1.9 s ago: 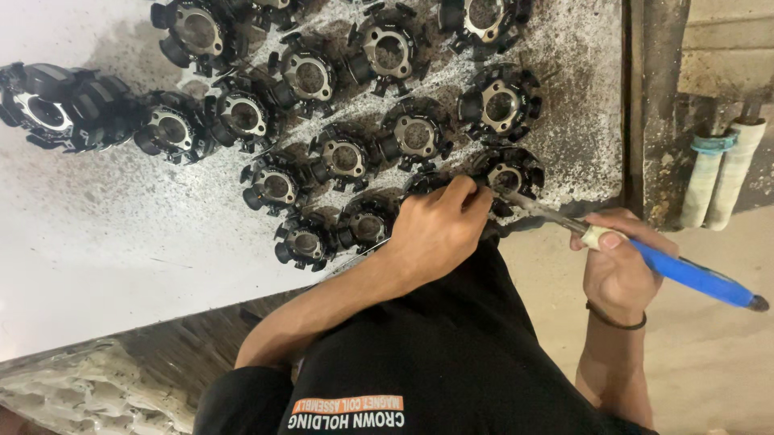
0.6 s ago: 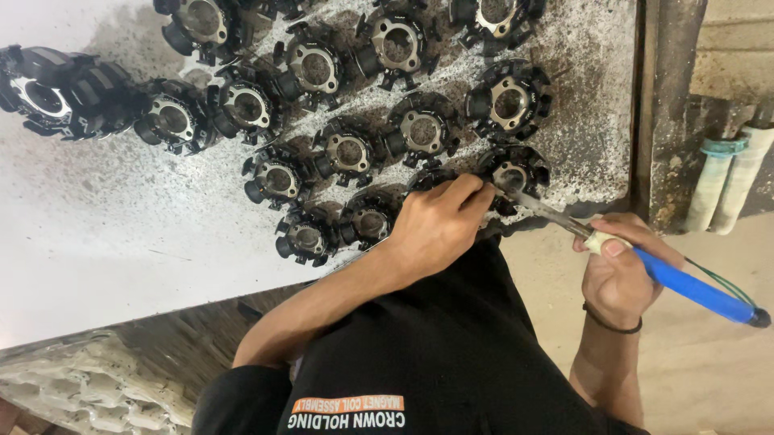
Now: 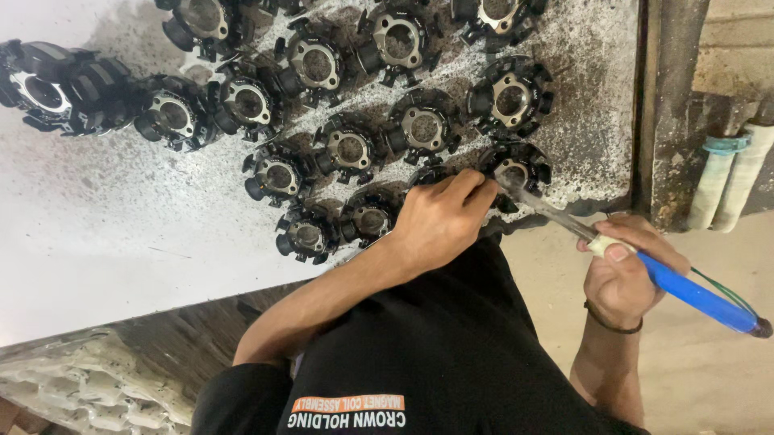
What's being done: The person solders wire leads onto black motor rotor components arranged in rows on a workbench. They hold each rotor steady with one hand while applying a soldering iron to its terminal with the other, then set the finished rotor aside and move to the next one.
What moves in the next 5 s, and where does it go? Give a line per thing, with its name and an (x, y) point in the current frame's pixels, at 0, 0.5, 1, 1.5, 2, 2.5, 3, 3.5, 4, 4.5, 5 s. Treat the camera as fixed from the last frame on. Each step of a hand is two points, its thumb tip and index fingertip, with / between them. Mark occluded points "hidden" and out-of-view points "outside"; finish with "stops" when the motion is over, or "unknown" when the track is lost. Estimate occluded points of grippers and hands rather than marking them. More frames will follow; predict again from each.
blue-handled soldering iron: (635, 260) (718, 255) (510, 178) (504, 147) (488, 154) (515, 146) (495, 139) (505, 146) (501, 147) (497, 150) (500, 143)
thin solder wire: hidden hidden (451, 190) (391, 215) (390, 213) (413, 199) (403, 198) (410, 200) (408, 202) stops
black rotor with metal hub: (173, 115) (173, 115) (173, 115) (173, 115) (149, 54) outside stops
black rotor with metal hub: (40, 89) (40, 89) (40, 89) (92, 46) (15, 78) (15, 78) (43, 64) (177, 32) (151, 27) stops
black rotor with metal hub: (77, 92) (77, 92) (77, 92) (50, 92) outside outside outside outside outside (222, 108) (222, 108)
black rotor with metal hub: (109, 95) (109, 95) (109, 95) (84, 101) outside outside outside outside outside outside (200, 244)
left hand: (478, 200)/(489, 185) (450, 202)/(453, 192) (410, 213)/(402, 195) (158, 50)/(68, 14) (244, 65)/(161, 4) outside/(28, 2) (128, 90)/(79, 73) (233, 69)/(187, 36) (131, 66)/(94, 71) (156, 67)/(120, 68) (283, 224)/(270, 194)
right hand: (616, 250)/(611, 230) (745, 266)/(703, 209) (458, 180)/(503, 146) (454, 152)/(497, 108) (438, 160)/(477, 106) (460, 147)/(504, 102) (450, 146)/(485, 100) (455, 153)/(495, 101) (454, 155)/(491, 104) (448, 158)/(484, 107) (454, 150)/(489, 107)

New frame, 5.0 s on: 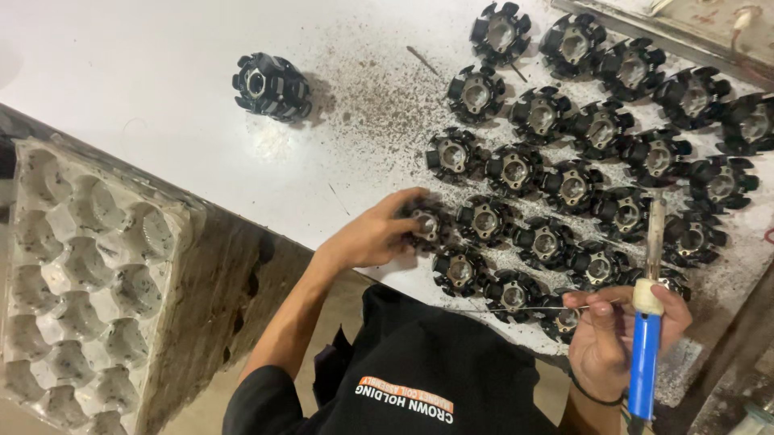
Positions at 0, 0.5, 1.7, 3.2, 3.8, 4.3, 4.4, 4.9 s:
blue-handled soldering iron: (647, 319) (633, 325) (642, 314) (649, 320) (649, 326) (654, 320) stops
thin solder wire: (532, 309) (529, 312) (546, 301) (535, 308) (530, 316) (534, 312) (532, 310) (542, 309)
black rotor with metal hub: (426, 226) (431, 205) stops
black rotor with metal hub: (256, 83) (256, 83) (256, 83) (249, 78) (379, 240) (406, 254) stops
black rotor with metal hub: (277, 91) (277, 91) (277, 91) (272, 82) (287, 85) (287, 85) (291, 81) (410, 81)
left hand: (409, 248)/(424, 224) (455, 176)/(456, 151) (490, 110)/(471, 55) (301, 70)/(263, 71) (381, 266)/(388, 229) (377, 177)/(344, 143) (346, 105)/(302, 87) (392, 121)/(403, 89)

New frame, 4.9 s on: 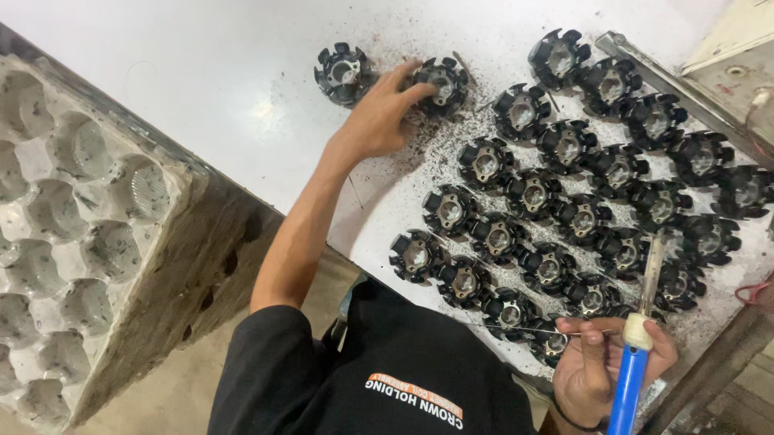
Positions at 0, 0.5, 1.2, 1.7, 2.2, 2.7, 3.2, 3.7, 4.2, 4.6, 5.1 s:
blue-handled soldering iron: (635, 352) (638, 350) (621, 352) (596, 297) (595, 198) (586, 200) (590, 197) (585, 198) (585, 198) (584, 199) (568, 256)
black rotor with metal hub: (441, 87) (455, 77) stops
black rotor with metal hub: (343, 74) (357, 83) (425, 129) stops
left hand: (413, 122)/(432, 93) (381, 112)/(357, 94) (456, 115)/(438, 93) (546, 272)/(542, 269) (490, 104)/(514, 102) (488, 119)/(504, 118) (494, 120)/(505, 121) (492, 118)/(502, 121) (489, 121)/(498, 121) (491, 120)/(499, 119) (452, 168)/(471, 159)
right hand: (596, 323)/(643, 321) (602, 327)/(652, 324) (583, 328)/(630, 326) (548, 283)/(592, 264) (589, 181)/(582, 167) (582, 182)/(576, 173) (590, 176)/(574, 172) (585, 178)/(571, 173) (588, 179)/(577, 172) (582, 179)/(573, 170) (569, 236)/(563, 223)

